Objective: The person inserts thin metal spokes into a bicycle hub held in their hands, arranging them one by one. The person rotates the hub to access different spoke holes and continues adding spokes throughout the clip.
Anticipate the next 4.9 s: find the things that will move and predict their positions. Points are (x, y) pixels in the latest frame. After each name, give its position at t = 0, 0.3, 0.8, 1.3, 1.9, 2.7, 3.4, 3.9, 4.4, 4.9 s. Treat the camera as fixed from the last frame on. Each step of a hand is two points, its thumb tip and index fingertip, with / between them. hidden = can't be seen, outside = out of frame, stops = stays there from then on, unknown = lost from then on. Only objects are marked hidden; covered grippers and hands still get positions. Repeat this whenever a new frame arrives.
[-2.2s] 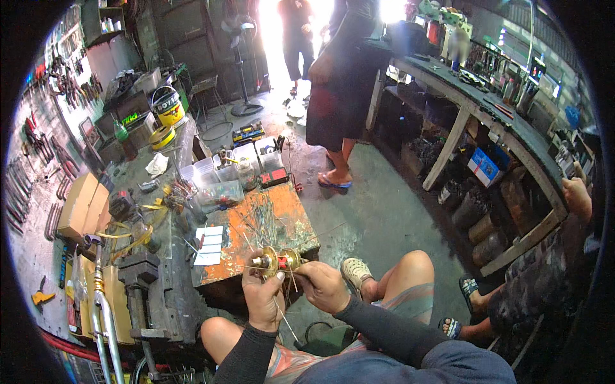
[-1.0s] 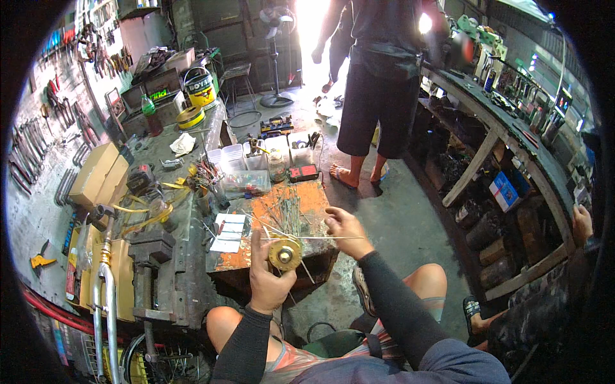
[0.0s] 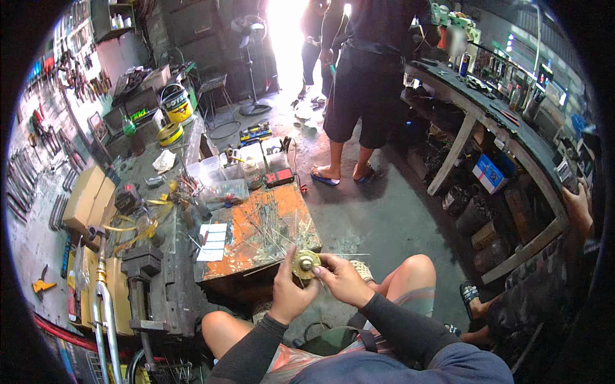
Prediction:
gold bicycle hub: (307, 264) (322, 226) (260, 225) (262, 221) (283, 225) (266, 229) (264, 232) (287, 236) (285, 231) (289, 238)
thin metal spoke: hidden hidden hidden (292, 249) (316, 220) (297, 224) (299, 226) (309, 231) (310, 224) (291, 241)
left hand: (318, 279)/(293, 244) (258, 259)/(252, 254) (264, 227)/(252, 210) (268, 225)/(254, 214) (284, 231)/(275, 215) (261, 232)/(264, 231) (267, 236)/(268, 229) (289, 240)/(286, 224) (287, 237)/(278, 221) (293, 243)/(284, 228)
right hand: (316, 268)/(313, 257) (334, 222)/(322, 219) (283, 224)/(273, 224) (300, 237)/(297, 236) (331, 217)/(328, 212) (311, 226)/(310, 224) (316, 229)/(316, 227) (321, 232)/(318, 225) (326, 220)/(324, 215) (317, 232)/(313, 224)

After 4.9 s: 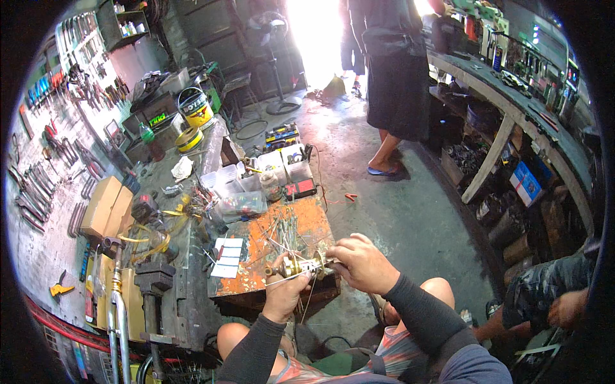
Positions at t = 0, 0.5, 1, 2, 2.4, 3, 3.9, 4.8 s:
gold bicycle hub: (304, 267) (301, 268) (307, 270) (270, 263) (277, 259) (285, 260) (295, 270) (269, 265)
thin metal spoke: hidden hidden hidden hidden (297, 284) (303, 286) (298, 281) (303, 244)
left hand: (307, 273)/(298, 255) (314, 276)/(296, 258) (311, 279)/(295, 260) (274, 271)/(260, 251) (287, 265)/(267, 248) (302, 274)/(277, 257) (307, 284)/(285, 260) (271, 273)/(259, 251)
right hand: (333, 265)/(329, 256) (307, 288)/(298, 274) (306, 312)/(295, 299) (307, 225)/(310, 225) (295, 289)/(294, 289) (301, 276)/(297, 293) (319, 252)/(313, 247) (307, 254)/(304, 233)

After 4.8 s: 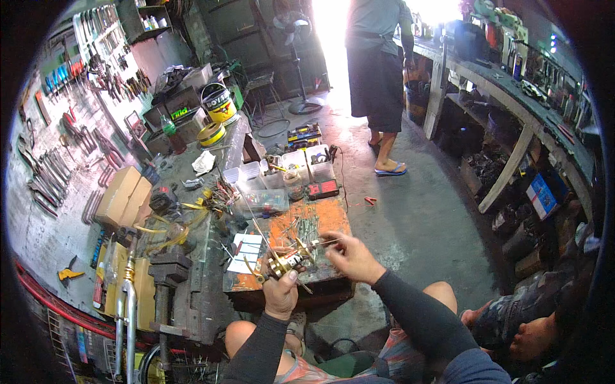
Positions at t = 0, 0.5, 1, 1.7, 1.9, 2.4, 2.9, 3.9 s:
gold bicycle hub: (291, 261) (321, 271) (330, 279) (324, 287) (326, 293) (328, 320) (322, 334) (340, 289)
thin metal spoke: hidden hidden hidden hidden hidden (344, 265) (331, 234) hidden
left hand: (293, 270)/(282, 247) (324, 285)/(307, 246) (329, 298)/(318, 248) (312, 300)/(331, 262) (308, 304)/(336, 269) (293, 320)/(348, 305) (291, 330)/(345, 318) (340, 299)/(338, 274)
right hand: (328, 253)/(326, 232) (347, 253)/(341, 244) (348, 254)/(334, 256) (354, 287)/(347, 280) (353, 296)/(354, 285) (345, 278)/(327, 267) (353, 242)/(352, 242) (356, 262)/(351, 263)

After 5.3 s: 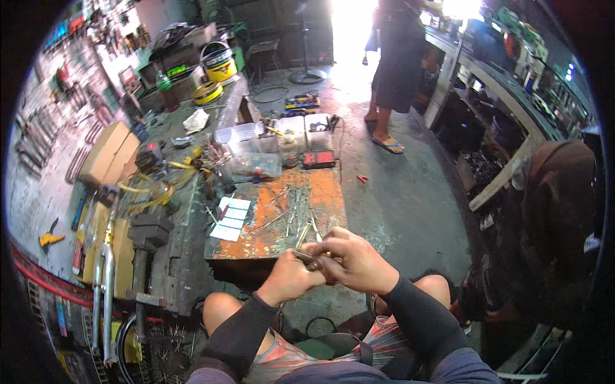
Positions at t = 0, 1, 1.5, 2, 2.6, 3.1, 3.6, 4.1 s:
gold bicycle hub: (315, 263) (253, 224) (309, 263) (319, 259) (324, 273) (312, 253) (274, 231) (308, 262)
thin metal spoke: (315, 228) (371, 173) hidden hidden hidden hidden hidden hidden
thin metal spoke: hidden hidden (315, 231) (329, 230) hidden hidden (337, 223) (317, 213)
left hand: (327, 273)/(329, 255) (258, 235)/(253, 210) (306, 277)/(309, 236) (318, 271)/(313, 240) (329, 283)/(325, 250) (321, 264)/(307, 235) (265, 237)/(259, 216) (305, 273)/(301, 239)
right hand: (328, 256)/(322, 247) (384, 203)/(384, 203) (329, 224)/(322, 222) (340, 234)/(333, 228) (332, 271)/(330, 266) (332, 266)/(333, 256) (367, 232)/(368, 227) (321, 217)/(324, 225)

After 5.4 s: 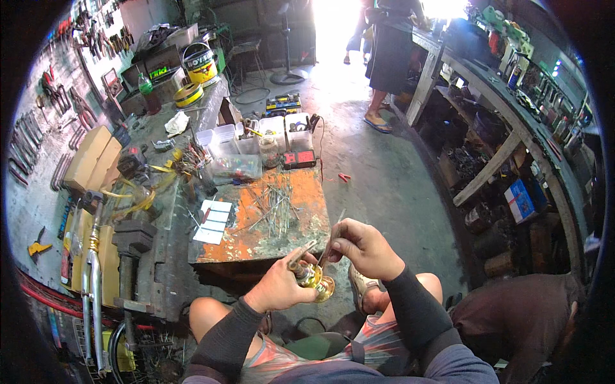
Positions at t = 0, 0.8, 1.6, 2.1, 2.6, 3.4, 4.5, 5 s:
gold bicycle hub: (312, 278) (316, 276) (299, 264) (301, 265) (294, 266) (295, 265) (287, 263) (277, 268)
thin metal spoke: (332, 235) hidden (310, 214) (314, 219) (322, 255) hidden (317, 261) hidden
left hand: (318, 293)/(315, 264) (317, 283)/(310, 258) (306, 276)/(296, 243) (307, 276)/(298, 248) (293, 278)/(290, 245) (303, 277)/(296, 250) (290, 272)/(283, 243) (276, 279)/(274, 244)
right hand: (333, 242)/(330, 240) (324, 266)/(324, 256) (322, 262)/(318, 257) (317, 267)/(318, 258) (333, 251)/(327, 243) (314, 273)/(315, 265) (343, 268)/(343, 262) (313, 225)/(312, 220)

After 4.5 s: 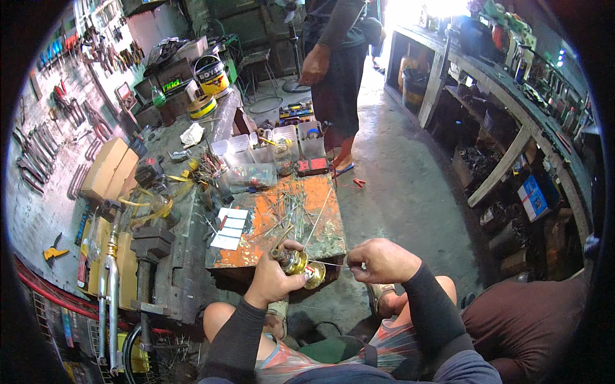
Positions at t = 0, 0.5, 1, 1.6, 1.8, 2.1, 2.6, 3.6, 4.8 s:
gold bicycle hub: (302, 267) (292, 272) (313, 277) (330, 300) (328, 298) (324, 299) (327, 297) (316, 277) (318, 277)
thin metal spoke: hidden hidden (326, 272) (348, 292) (354, 288) (342, 291) (350, 291) hidden hidden
left hand: (304, 275)/(297, 247) (290, 282)/(288, 248) (319, 289)/(310, 256) (333, 311)/(332, 271) (328, 308)/(330, 269) (323, 311)/(330, 277) (326, 306)/(332, 273) (317, 288)/(318, 247) (321, 289)/(317, 245)
right hand: (357, 271)/(357, 265) (328, 230)/(327, 224) (337, 261)/(331, 255) (327, 267)/(332, 260) (326, 264)/(331, 263) (323, 255)/(324, 254) (327, 251)/(330, 248) (335, 272)/(334, 265) (331, 274)/(327, 265)

